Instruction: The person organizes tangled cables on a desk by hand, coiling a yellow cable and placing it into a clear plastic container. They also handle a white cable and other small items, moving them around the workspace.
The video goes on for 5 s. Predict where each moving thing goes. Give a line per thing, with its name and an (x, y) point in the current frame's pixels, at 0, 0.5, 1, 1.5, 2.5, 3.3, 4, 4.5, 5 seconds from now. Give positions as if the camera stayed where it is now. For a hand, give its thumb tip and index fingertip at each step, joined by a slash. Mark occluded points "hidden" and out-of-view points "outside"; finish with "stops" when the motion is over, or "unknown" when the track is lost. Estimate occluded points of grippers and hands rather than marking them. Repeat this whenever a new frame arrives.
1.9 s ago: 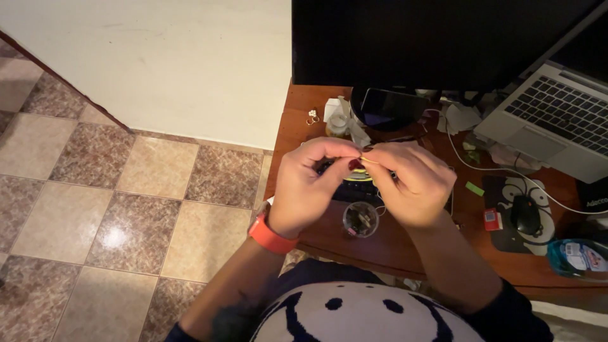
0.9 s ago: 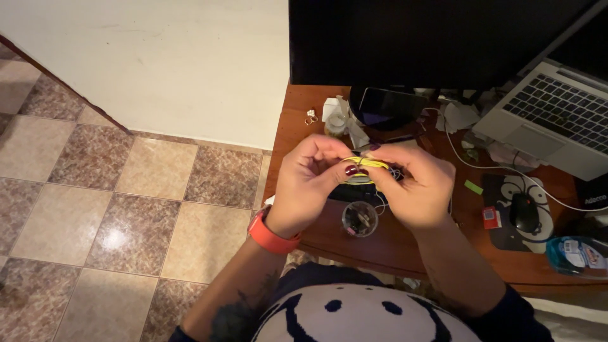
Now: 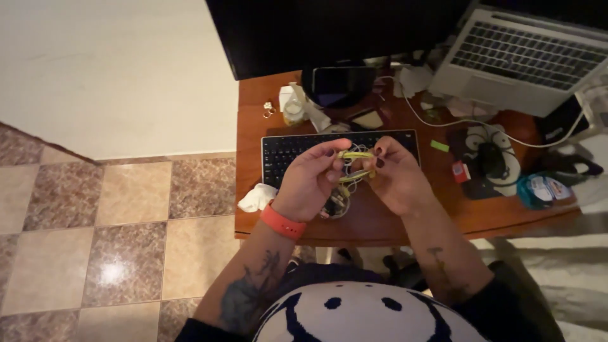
coiled yellow cable: (355, 165) (369, 176) (387, 186) (400, 177) (389, 184) hidden hidden hidden (391, 170)
left hand: (333, 153)/(347, 142) (360, 158)/(368, 148) (385, 185)/(381, 171) (391, 165)/(400, 162) (400, 167)/(402, 165) (394, 187)/(393, 190) (380, 197)/(377, 196) (383, 189)/(378, 189) (385, 144)/(395, 145)
right hand: (371, 161)/(380, 156) (376, 181)/(385, 170) (392, 177)/(395, 170) (432, 180)/(428, 177) (425, 175)/(421, 170) (415, 193)/(404, 184) (439, 194)/(433, 184) (419, 184)/(418, 180) (401, 156)/(406, 147)

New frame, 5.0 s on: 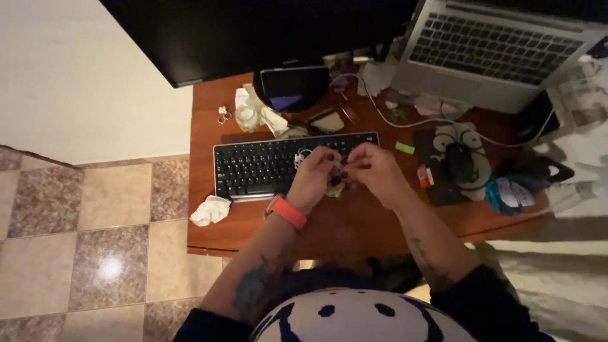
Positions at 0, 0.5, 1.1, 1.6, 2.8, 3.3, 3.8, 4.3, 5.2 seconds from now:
coiled yellow cable: (335, 184) (326, 154) (327, 155) (334, 158) (332, 161) (333, 169) (335, 171) (339, 175) (342, 180)
left hand: (327, 158)/(340, 158) (327, 145)/(336, 135) (331, 141)/(333, 135) (335, 144)/(330, 143) (337, 154)/(328, 133) (332, 154)/(337, 151) (331, 158)/(322, 157) (333, 156)/(334, 154) (329, 167)/(331, 150)
right hand: (346, 169)/(351, 159) (340, 139)/(348, 126) (336, 141)/(341, 130) (340, 139)/(339, 131) (340, 149)/(344, 134) (333, 153)/(335, 136) (333, 153)/(334, 143) (334, 157)/(333, 146) (337, 160)/(337, 151)

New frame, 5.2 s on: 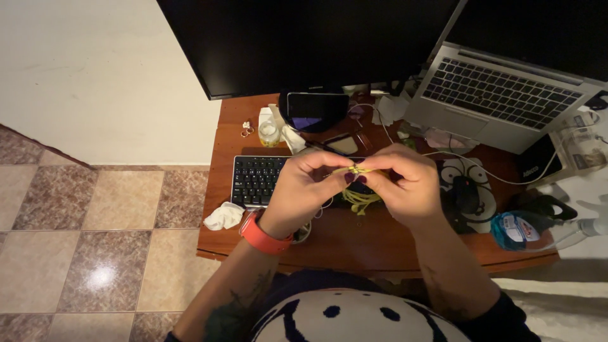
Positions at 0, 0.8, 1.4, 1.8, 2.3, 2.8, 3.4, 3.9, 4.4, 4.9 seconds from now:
coiled yellow cable: (360, 188) (358, 191) (316, 169) (306, 196) (298, 213) (297, 225) (301, 226) (308, 223) (306, 218) (301, 214)
clear round plastic container: (300, 232) (300, 232) (300, 232) (300, 232) (300, 232) (296, 229) (301, 229) (306, 227) (305, 222) (299, 219)
left hand: (351, 175)/(354, 160) (352, 175)/(355, 167) (302, 162)/(305, 151) (292, 191)/(294, 182) (282, 223)/(280, 213) (287, 229)/(284, 217) (291, 225)/(289, 231) (297, 216)/(300, 219) (295, 222)/(297, 223) (294, 222)/(294, 223)
right hand: (357, 170)/(357, 162) (354, 173)/(352, 163) (329, 174)/(322, 166) (311, 191)/(307, 181) (300, 209)/(295, 195) (300, 223)/(295, 205) (317, 215)/(308, 209) (312, 227)/(312, 221) (303, 231)/(313, 227) (299, 225)/(307, 224)

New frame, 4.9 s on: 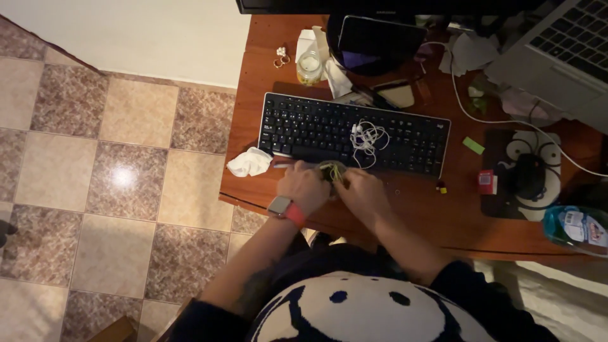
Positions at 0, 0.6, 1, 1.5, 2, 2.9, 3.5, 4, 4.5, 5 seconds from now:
coiled yellow cable: (333, 173) (335, 179) (336, 181) (337, 182) (341, 186) stops
tangled white earphones: (368, 139) (368, 139) (368, 139) (368, 139) (368, 137) (357, 101) (311, 103) (260, 106) (189, 90) (140, 86)
clear round plastic container: (331, 180) (332, 182) (334, 183) (335, 183) stops
left hand: (325, 183)/(324, 181) (336, 200)/(324, 178) (339, 201)/(328, 171) (335, 200)/(328, 174) (333, 199)/(339, 166) (363, 110)/(328, 58) (268, 103)/(250, 76) (233, 92)/(236, 82) (171, 77)/(170, 71) (122, 69)/(121, 68)
right hand: (329, 185)/(337, 184) (346, 185)/(341, 180) (346, 177)/(338, 171) (348, 189)/(343, 182) (362, 162)/(359, 159) (375, 98)/(370, 91) (319, 76)/(317, 70) (354, 39)/(347, 51) (318, 46)/(320, 39) (335, 6)/(322, 32)

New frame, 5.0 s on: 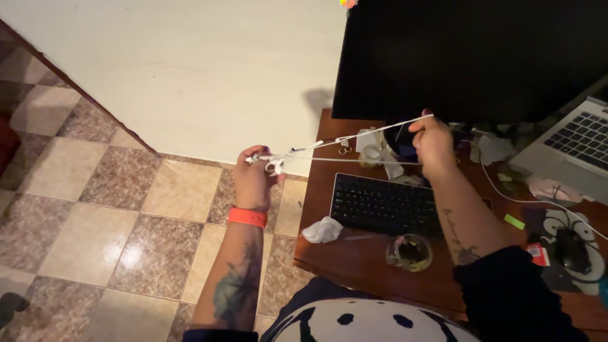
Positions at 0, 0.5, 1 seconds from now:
tangled white earphones: (275, 162) (280, 177) (306, 171)
left hand: (268, 151)/(263, 150) (273, 149)/(270, 157) (277, 169)/(275, 162)
right hand: (425, 116)/(413, 131) (349, 176)/(347, 166) (320, 159)/(322, 150)

